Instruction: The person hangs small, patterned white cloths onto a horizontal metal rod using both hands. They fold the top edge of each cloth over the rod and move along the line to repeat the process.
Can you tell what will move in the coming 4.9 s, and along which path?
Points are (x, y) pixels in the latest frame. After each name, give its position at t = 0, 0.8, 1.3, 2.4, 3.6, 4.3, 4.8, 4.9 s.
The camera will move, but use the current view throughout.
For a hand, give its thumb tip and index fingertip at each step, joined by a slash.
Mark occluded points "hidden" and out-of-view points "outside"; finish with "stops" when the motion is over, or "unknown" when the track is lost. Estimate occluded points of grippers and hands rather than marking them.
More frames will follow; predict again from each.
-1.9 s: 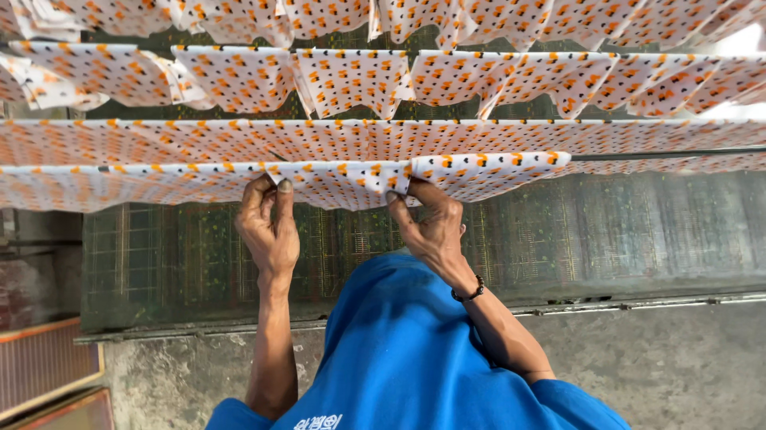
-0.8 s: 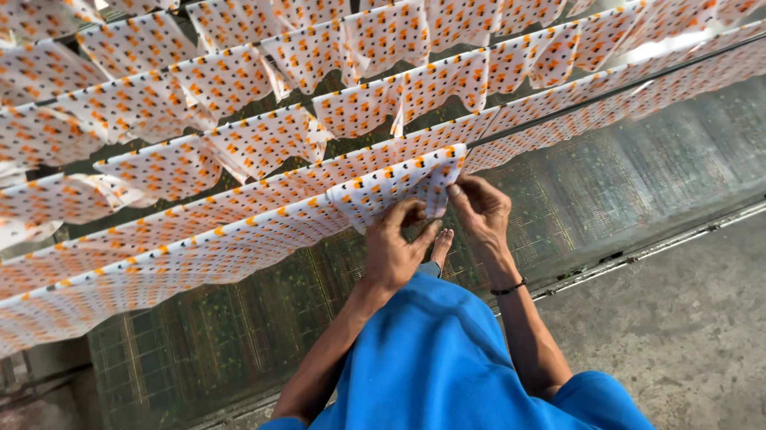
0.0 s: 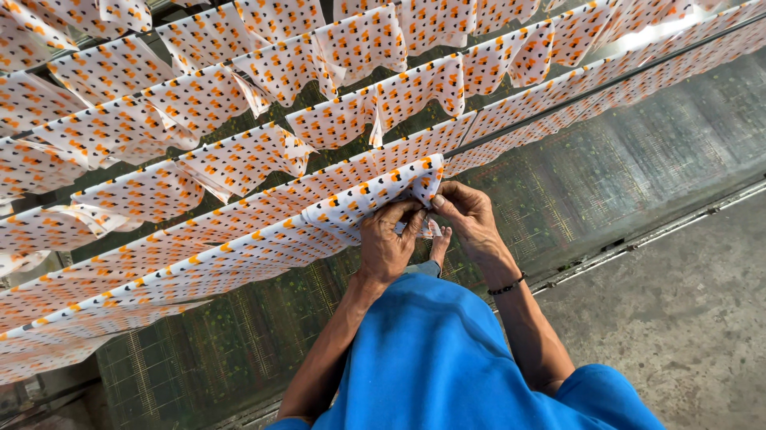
white cloth with orange and black print: (377, 199) (382, 205) (423, 174) (579, 136) (384, 195) (380, 203) stops
stack of patterned white cloths: (373, 197) (367, 192) (367, 192) (367, 192) (367, 192) (599, 93) (670, 49) (691, 26)
left hand: (422, 205)/(421, 201) (385, 237)/(348, 224) (419, 210)/(356, 185) (520, 139)/(521, 166) (334, 227)/(314, 223) (600, 168)/(590, 150) (608, 132)/(598, 125) (612, 126)/(603, 120)
right hand: (433, 198)/(430, 200) (420, 183)/(418, 180) (486, 144)/(485, 148) (642, 84)/(626, 77) (436, 186)/(441, 177) (603, 109)/(615, 98) (607, 127)/(606, 126) (612, 122)/(610, 124)

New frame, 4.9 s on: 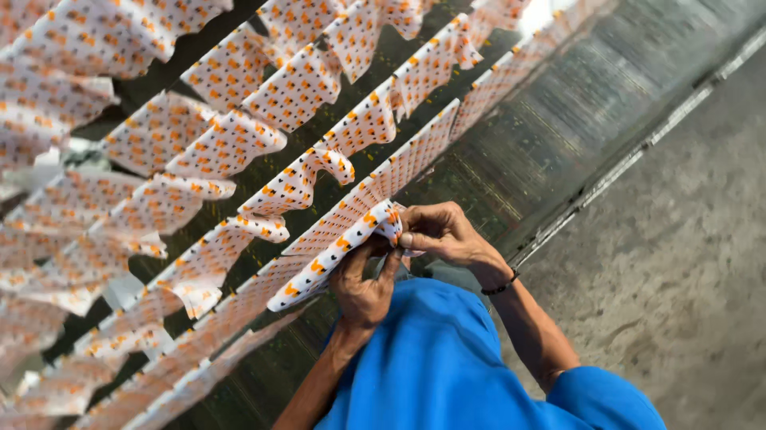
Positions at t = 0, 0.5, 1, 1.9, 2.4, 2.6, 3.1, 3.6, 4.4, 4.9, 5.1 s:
white cloth with orange and black print: (339, 253) (365, 272) (390, 285) (394, 254) (544, 139) (539, 161) (467, 198) (343, 311) (296, 328) stops
stack of patterned white cloths: (334, 253) (358, 275) (488, 175) stops
left hand: (400, 245)/(388, 243) (411, 262)/(411, 255) (411, 303)/(405, 290) (347, 272)/(304, 262) (492, 212)/(458, 199) (515, 179)/(481, 158) (380, 223)/(392, 224) (274, 323)/(288, 335) (230, 358)/(230, 349) stops
right hand: (397, 244)/(398, 243) (417, 251)/(411, 234) (423, 241)/(423, 236) (438, 178)/(434, 179) (602, 60)/(565, 52) (610, 72)/(575, 76) (518, 112)/(516, 105) (372, 239)/(368, 239) (339, 287)/(343, 288) (336, 295)/(343, 288) (336, 296)/(339, 289)

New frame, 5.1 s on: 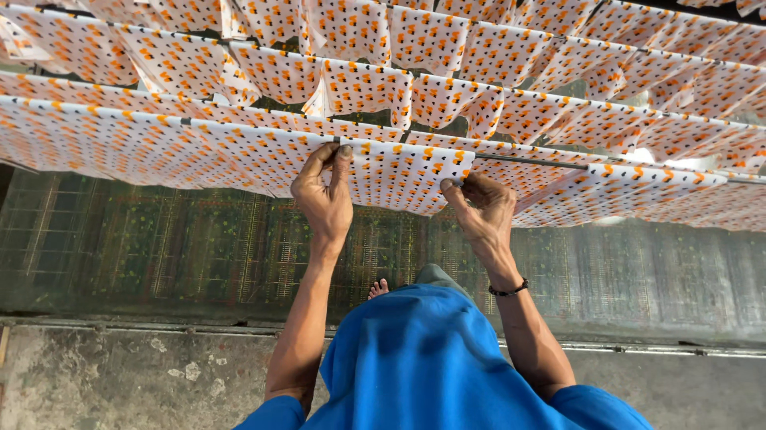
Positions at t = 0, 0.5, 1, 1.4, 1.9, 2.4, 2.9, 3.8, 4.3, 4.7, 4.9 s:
white cloth with orange and black print: hidden hidden hidden (633, 201) (627, 204) (632, 208) (643, 194) (656, 193) (690, 203) (711, 210) (686, 194)
stack of patterned white cloths: (634, 191) (622, 190) (605, 191) (619, 195) (627, 198) (646, 201) (688, 191) stops
left hand: (345, 149)/(347, 147) (361, 162)/(337, 156) (615, 240)/(617, 218) (654, 230)/(648, 214) (653, 234)/(640, 219) (628, 228)/(635, 221) (639, 235)/(642, 228) (640, 233)/(644, 228) (611, 207)/(577, 177) (637, 169)/(624, 173) (601, 153)/(595, 155)
right hand: (440, 183)/(444, 182) (593, 197)/(597, 196) (645, 205)/(649, 201) (643, 222)/(640, 213) (630, 227)/(629, 223) (644, 224)/(647, 221) (666, 228)/(671, 224) (699, 227)/(695, 222) (729, 201)/(715, 195) (741, 185)/(725, 177) (725, 173)/(710, 160)

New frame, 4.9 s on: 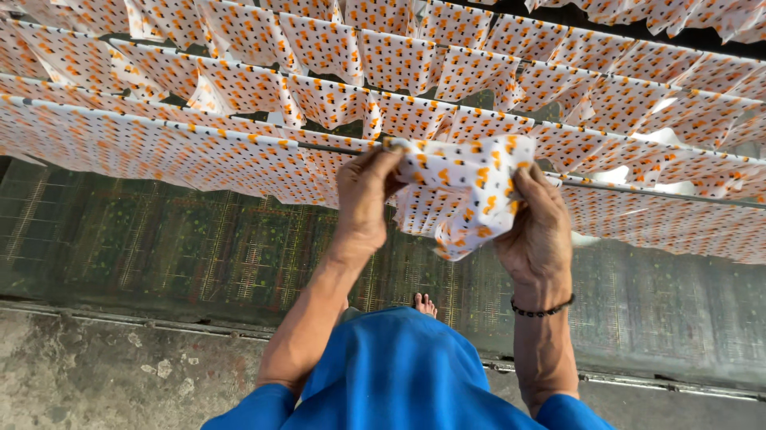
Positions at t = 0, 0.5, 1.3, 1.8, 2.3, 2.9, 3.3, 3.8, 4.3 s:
white cloth with orange and black print: (461, 191) (361, 190) stops
white cloth with orange and black print: hidden hidden hidden hidden hidden hidden (632, 240) (641, 237) (654, 229)
stack of patterned white cloths: (491, 191) (491, 191) (491, 191) (491, 191) (539, 203) (660, 220) (659, 231) (666, 233) (677, 225)
left hand: (397, 151)/(405, 154) (310, 140)/(315, 147) (306, 165)/(307, 161) (337, 186)/(325, 172) (445, 180)/(417, 144) (683, 272)/(680, 250) (702, 262)/(694, 251) (692, 259)/(706, 256) (702, 276)/(712, 270)
right hand: (520, 175)/(508, 162) (420, 179)/(411, 171) (400, 201)/(402, 207) (527, 203)/(558, 195) (588, 207)/(588, 202) (703, 243)/(700, 237) (686, 257)/(683, 252) (698, 261)/(691, 257) (698, 263)/(700, 253)

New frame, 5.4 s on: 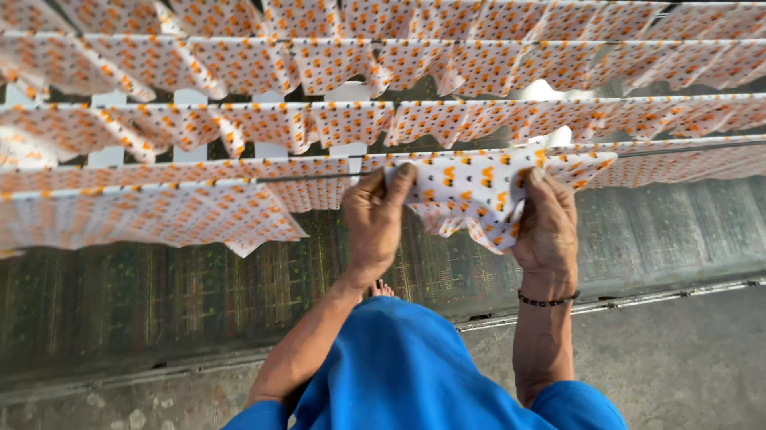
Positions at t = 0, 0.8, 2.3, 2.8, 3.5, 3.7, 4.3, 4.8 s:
white cloth with orange and black print: (464, 197) (360, 195) (316, 202) stops
white cloth with orange and black print: hidden hidden hidden (526, 194) (568, 199) (567, 197) (620, 170) (730, 195)
stack of patterned white cloths: (577, 167) (577, 167) (512, 189) (503, 192) (681, 164) stops
left hand: (411, 171)/(415, 186) (296, 194)/(299, 193) (532, 237)/(527, 220) (566, 216)/(563, 211) (593, 240)/(574, 231) (531, 190)/(474, 174) (595, 161)/(593, 145) (702, 187)/(690, 187)
right hand: (532, 175)/(520, 175) (392, 189)/(392, 187) (554, 194)/(555, 187) (564, 207)/(563, 205) (609, 196)/(590, 191) (634, 165)/(610, 168) (665, 158)/(661, 159) outside

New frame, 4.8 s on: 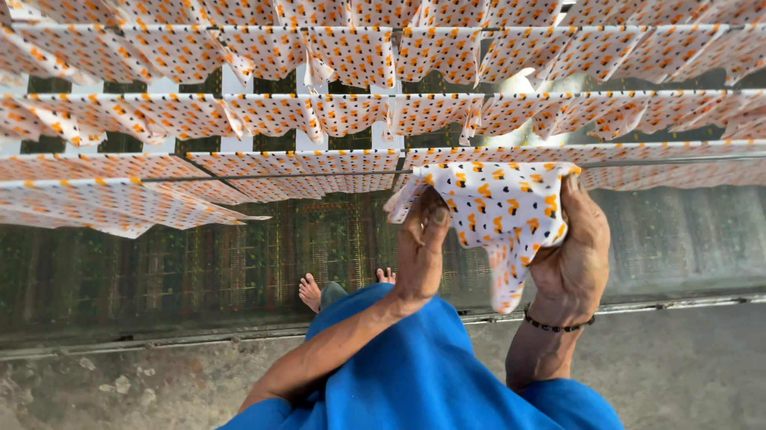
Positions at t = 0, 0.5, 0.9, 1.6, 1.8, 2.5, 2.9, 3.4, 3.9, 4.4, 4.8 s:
white cloth with orange and black print: (497, 213) (471, 179) (390, 196) (296, 179) (283, 180) (252, 184) (249, 197) (255, 185) (260, 188) (265, 198) (265, 198)
left hand: (442, 203)/(455, 201) (398, 162)/(394, 184) (338, 193)/(334, 178) (229, 164)/(236, 165) (213, 172)/(219, 170) (186, 199)/(185, 189) (193, 189)/(197, 187) (190, 179)/(190, 177) (194, 195)/(193, 189) (160, 211)/(154, 206) (66, 224)/(103, 227)
right hand: (564, 179)/(551, 170) (537, 164)/(528, 167) (449, 185)/(445, 175) (349, 165)/(352, 163) (338, 170)/(341, 163) (317, 201)/(328, 189) (298, 182)/(310, 187) (308, 172)/(317, 172) (318, 178)/(329, 177) (331, 200)/(337, 192) (356, 222)/(359, 213)

